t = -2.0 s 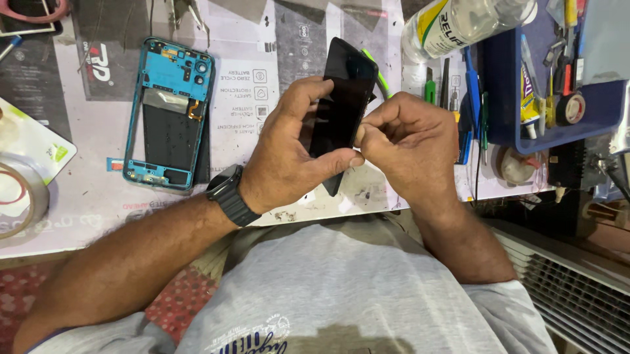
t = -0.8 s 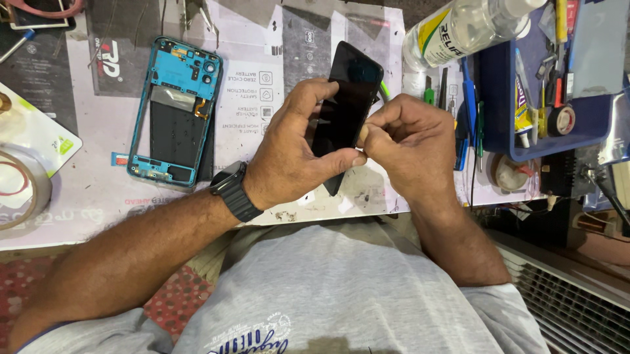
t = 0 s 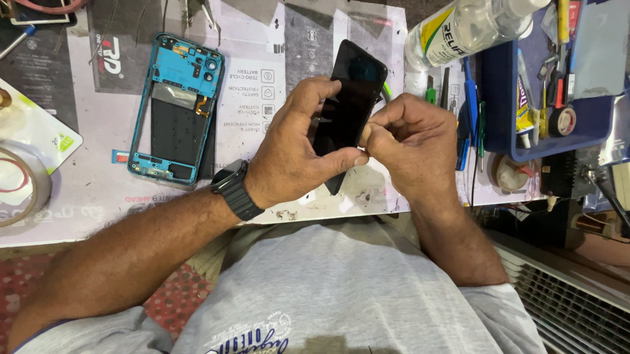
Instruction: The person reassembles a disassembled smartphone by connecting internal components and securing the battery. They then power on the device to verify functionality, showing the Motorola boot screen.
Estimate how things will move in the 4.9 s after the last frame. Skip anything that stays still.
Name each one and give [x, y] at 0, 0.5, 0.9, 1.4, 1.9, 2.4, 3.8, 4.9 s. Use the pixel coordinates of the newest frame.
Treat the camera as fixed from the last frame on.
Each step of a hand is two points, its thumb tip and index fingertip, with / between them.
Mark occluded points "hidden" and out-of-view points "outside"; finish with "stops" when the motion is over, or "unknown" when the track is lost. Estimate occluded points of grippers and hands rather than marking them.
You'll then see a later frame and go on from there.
black Motorola smartphone: [348, 110] [349, 110] [348, 110] [350, 110] [351, 112] [350, 110] [357, 130] [357, 126]
left hand: [363, 160]/[339, 86] [363, 160]/[339, 87] [363, 160]/[339, 87] [364, 161]/[340, 86] [364, 160]/[340, 86] [364, 158]/[338, 84] [371, 117]/[382, 68] [366, 120]/[379, 71]
right hand: [370, 128]/[371, 129] [371, 129]/[372, 130] [372, 129]/[372, 131] [374, 129]/[373, 130] [374, 128]/[374, 131] [373, 126]/[375, 127] [382, 119]/[381, 117] [378, 133]/[383, 126]

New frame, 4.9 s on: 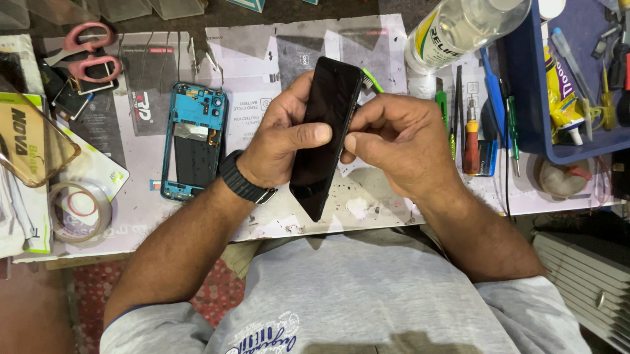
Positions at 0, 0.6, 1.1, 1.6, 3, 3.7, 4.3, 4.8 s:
left hand: [325, 129]/[345, 83] [327, 131]/[346, 83] [329, 133]/[344, 83] [332, 131]/[342, 79] [329, 132]/[328, 79] [332, 134]/[323, 71] stops
right hand: [350, 139]/[352, 132] [350, 140]/[352, 134] [352, 141]/[355, 134] [353, 140]/[355, 133] [357, 128]/[356, 122] stops

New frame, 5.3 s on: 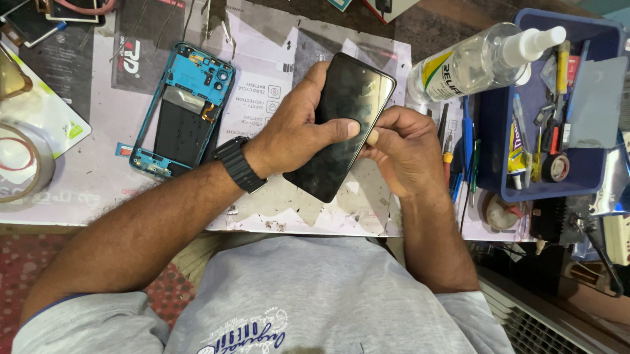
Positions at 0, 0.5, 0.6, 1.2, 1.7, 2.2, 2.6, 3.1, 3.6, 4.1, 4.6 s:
black Motorola smartphone: [341, 127] [340, 127] [341, 127] [338, 113] [340, 118] [339, 120] [338, 122] [340, 124] [343, 121] [343, 119] [311, 106]
left hand: [355, 130]/[352, 70] [354, 129]/[351, 71] [357, 127]/[353, 68] [330, 78]/[342, 65] [321, 74]/[351, 78] [320, 70]/[332, 97] [323, 69]/[334, 100] [320, 57]/[356, 96] [315, 42]/[361, 81] [335, 100]/[345, 76] [314, 60]/[356, 80]
right hand: [373, 131]/[372, 130] [372, 131]/[371, 130] [374, 130]/[373, 127] [376, 132]/[364, 115] [367, 125]/[359, 117] [375, 122]/[358, 117] [373, 123]/[357, 121] [375, 120]/[360, 120] [378, 127]/[357, 114] [371, 127]/[357, 109] [373, 157]/[363, 129]

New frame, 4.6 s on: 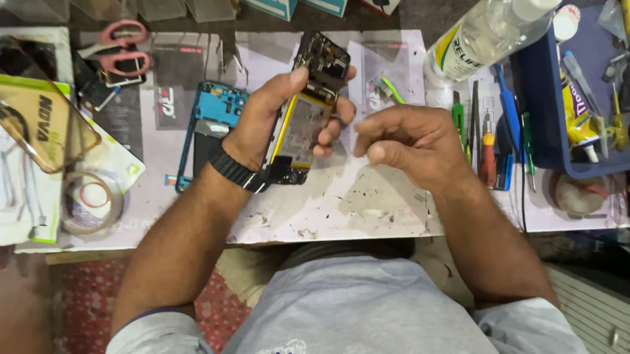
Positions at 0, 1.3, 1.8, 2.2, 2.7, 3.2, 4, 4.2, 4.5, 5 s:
black Motorola smartphone: [306, 111] [315, 114] [341, 106] [349, 110] stops
left hand: [297, 68]/[350, 79] [295, 56]/[336, 85] [324, 102]/[332, 68] [314, 115]/[342, 63] [312, 119]/[343, 72] [313, 122]/[336, 100] [308, 122]/[342, 68] [309, 123]/[343, 72] stops
right hand: [375, 152]/[362, 125] [325, 191]/[331, 108] [366, 114]/[351, 108] [382, 111]/[361, 109] [375, 125]/[358, 118] [373, 123]/[358, 116] [376, 130]/[356, 123] [375, 133]/[356, 124] [371, 142]/[354, 122] [371, 144]/[356, 124]

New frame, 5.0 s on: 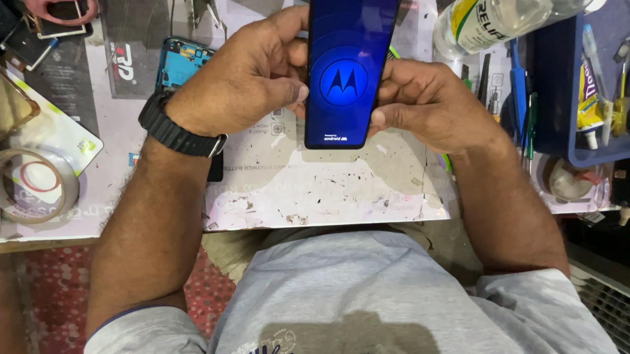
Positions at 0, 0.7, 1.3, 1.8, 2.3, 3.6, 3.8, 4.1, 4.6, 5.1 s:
black Motorola smartphone: [345, 73] [346, 65] [347, 66] [343, 69] [340, 71] [342, 65] [342, 68] [343, 66] [347, 61] [345, 55]
left hand: [303, 93]/[343, 24] [299, 86]/[345, 19] [302, 86]/[344, 24] [298, 87]/[346, 21] [301, 87]/[338, 22] [296, 85]/[340, 27] [295, 87]/[341, 26] [295, 85]/[344, 24] [304, 69]/[351, 6] [302, 65]/[345, 1]
right hand: [373, 117]/[357, 91] [376, 106]/[357, 84] [376, 105]/[356, 83] [375, 108]/[355, 85] [375, 108]/[352, 84] [374, 118]/[349, 90] [373, 120]/[349, 92] [374, 118]/[351, 86] [374, 106]/[352, 75] [371, 99]/[354, 74]

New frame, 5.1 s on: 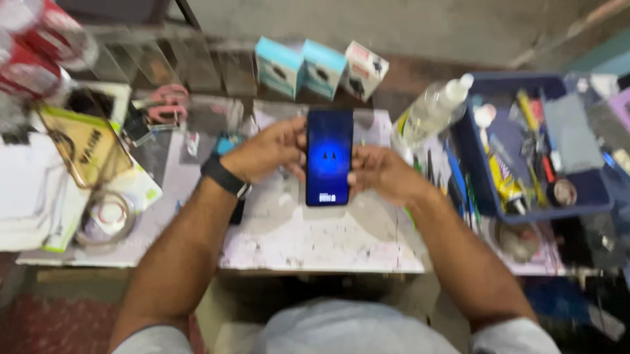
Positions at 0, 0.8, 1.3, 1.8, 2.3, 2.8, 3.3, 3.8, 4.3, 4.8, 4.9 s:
left hand: [303, 162]/[327, 130] [308, 163]/[334, 133] [307, 164]/[335, 132] [306, 162]/[332, 132] [306, 162]/[331, 133] [306, 161]/[332, 132] [304, 161]/[331, 133] [304, 161]/[331, 132] [301, 164]/[325, 141] [301, 164]/[324, 143] [303, 162]/[326, 133]

